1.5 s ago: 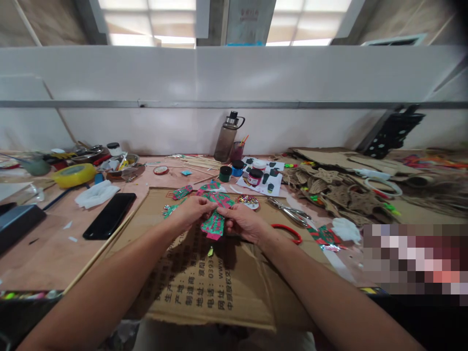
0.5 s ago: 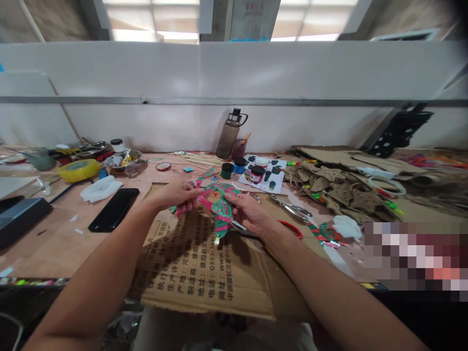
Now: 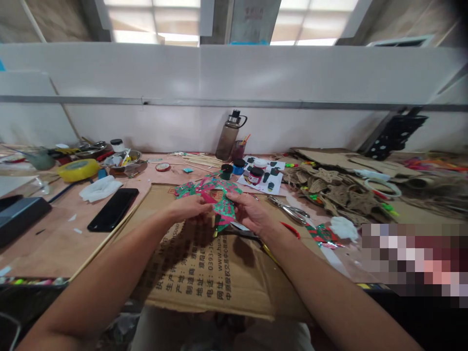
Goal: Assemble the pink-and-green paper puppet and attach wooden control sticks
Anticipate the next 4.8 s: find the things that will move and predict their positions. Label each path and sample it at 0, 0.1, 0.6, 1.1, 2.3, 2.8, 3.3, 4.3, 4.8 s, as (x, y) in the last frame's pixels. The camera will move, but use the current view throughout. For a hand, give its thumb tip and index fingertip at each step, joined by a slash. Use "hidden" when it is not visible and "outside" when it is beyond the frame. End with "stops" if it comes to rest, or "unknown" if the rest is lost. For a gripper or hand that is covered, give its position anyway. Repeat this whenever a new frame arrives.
pink-and-green paper puppet: (218, 196) (219, 196) (208, 200) (191, 216) (186, 219) (195, 202) (197, 203) (202, 210) (200, 212)
pink-and-green paper puppet leg piece: (185, 189) (185, 189) hidden hidden hidden (213, 169) (225, 181) (214, 187) (214, 188)
left hand: (217, 210)/(210, 217) (217, 199)/(209, 207) (203, 187)/(198, 188) (189, 204)/(181, 203) (185, 216)/(178, 210) (191, 199)/(180, 198) (187, 190)/(177, 194) (212, 190)/(210, 190) (211, 186)/(206, 188)
right hand: (224, 194)/(228, 195) (225, 195)/(227, 194) (213, 224)/(223, 223) (208, 223)/(217, 238) (194, 186)/(195, 185) (211, 178)/(214, 179) (223, 189)/(227, 193) (218, 197)/(221, 199) (220, 190)/(225, 194)

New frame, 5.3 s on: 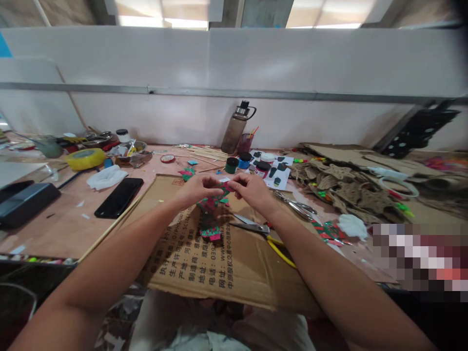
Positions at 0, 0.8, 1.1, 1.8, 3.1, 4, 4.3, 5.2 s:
left hand: (224, 194)/(222, 189) (221, 190)/(213, 187) (223, 188)/(217, 184) (222, 187)/(219, 186) (222, 188)/(224, 188) (222, 191)/(221, 191) (223, 191)/(220, 190) (225, 187)/(224, 186)
right hand: (226, 182)/(230, 188) (261, 178)/(258, 178) (260, 191)/(257, 193) (258, 187)/(257, 187) (247, 183)/(247, 180) (263, 193)/(261, 193) (260, 189)/(260, 190) (234, 181)/(236, 178)

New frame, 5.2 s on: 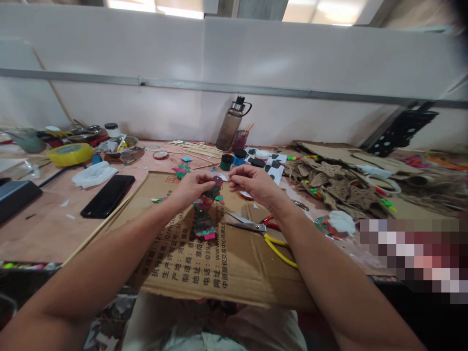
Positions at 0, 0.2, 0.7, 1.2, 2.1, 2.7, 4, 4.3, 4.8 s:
pink-and-green paper puppet leg piece: (216, 186) (216, 186) (217, 189) (218, 188) (218, 190) (219, 191) (220, 200) (220, 203) (226, 212)
left hand: (220, 184)/(219, 184) (221, 184)/(219, 185) (221, 187)/(223, 186) (220, 186)/(222, 189) (223, 185)/(226, 189) (215, 180)/(216, 188) (204, 200)/(206, 200) (208, 197)/(209, 198) (212, 197)/(211, 199)
right hand: (229, 178)/(231, 176) (226, 179)/(229, 179) (223, 184)/(223, 184) (224, 182)/(223, 180) (220, 179)/(221, 178) (225, 177)/(228, 180) (223, 187)/(224, 188) (222, 190)/(221, 191) (221, 197)/(218, 198)

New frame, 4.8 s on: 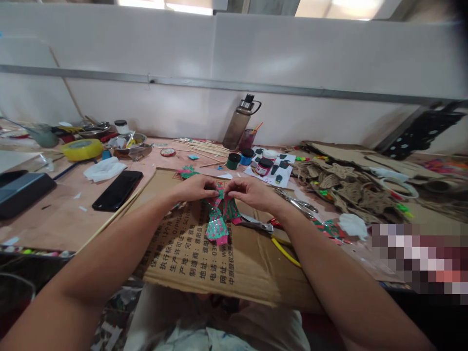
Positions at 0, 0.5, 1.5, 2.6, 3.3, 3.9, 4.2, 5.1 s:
pink-and-green paper puppet leg piece: (233, 210) (231, 211) (228, 209) (227, 205) (229, 207) (228, 204) (228, 203) (226, 198)
left hand: (219, 195)/(218, 197) (219, 193)/(221, 193) (219, 194)/(223, 195) (220, 190)/(224, 190) (222, 192)/(225, 193) (221, 188)/(226, 189) stops
right hand: (228, 195)/(225, 196) (226, 195)/(224, 196) (225, 193)/(224, 192) (223, 196)/(224, 189) (229, 193)/(227, 191) (233, 190)/(228, 190) (236, 190)/(229, 190) (230, 189)/(229, 186)

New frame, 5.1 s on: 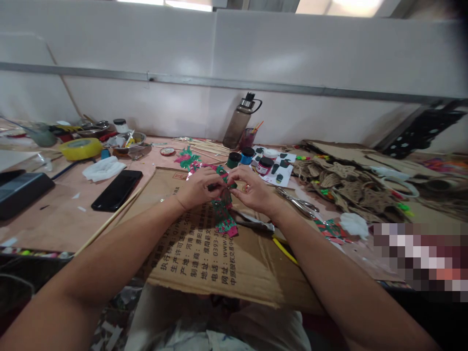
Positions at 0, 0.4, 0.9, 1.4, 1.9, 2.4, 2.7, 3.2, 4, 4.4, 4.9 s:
pink-and-green paper puppet: (220, 203) (222, 202) (222, 204) (222, 205) (221, 204) (219, 205) (218, 205) (219, 205) (213, 207) stops
left hand: (223, 186)/(223, 189) (219, 184)/(224, 184) (224, 184)/(226, 184) (225, 184)/(228, 182) (223, 185)/(227, 185) (223, 186)/(227, 187) (223, 187)/(227, 188) (227, 185)/(227, 185) (228, 191)/(225, 192) (228, 192)/(222, 195) (226, 195)/(223, 196)
right hand: (231, 188)/(230, 186) (227, 186)/(230, 185) (231, 184)/(230, 183) (227, 185)/(228, 183) (230, 187)/(231, 183) (234, 187)/(233, 185) (232, 185)/(230, 182) (231, 184)/(230, 184) (230, 191)/(228, 192) (229, 193)/(228, 193) (227, 194)/(224, 193)

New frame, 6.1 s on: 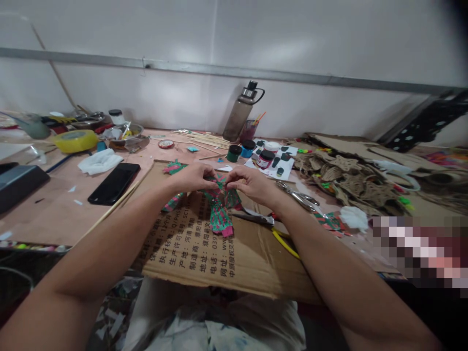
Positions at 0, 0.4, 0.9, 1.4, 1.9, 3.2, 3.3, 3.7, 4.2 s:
left hand: (218, 188)/(216, 186) (220, 187)/(217, 185) (221, 186)/(220, 183) (221, 186)/(221, 185) (220, 187)/(221, 186) (220, 188)/(222, 188) (221, 188)/(221, 188) (217, 187)/(226, 188) (220, 187)/(226, 180)

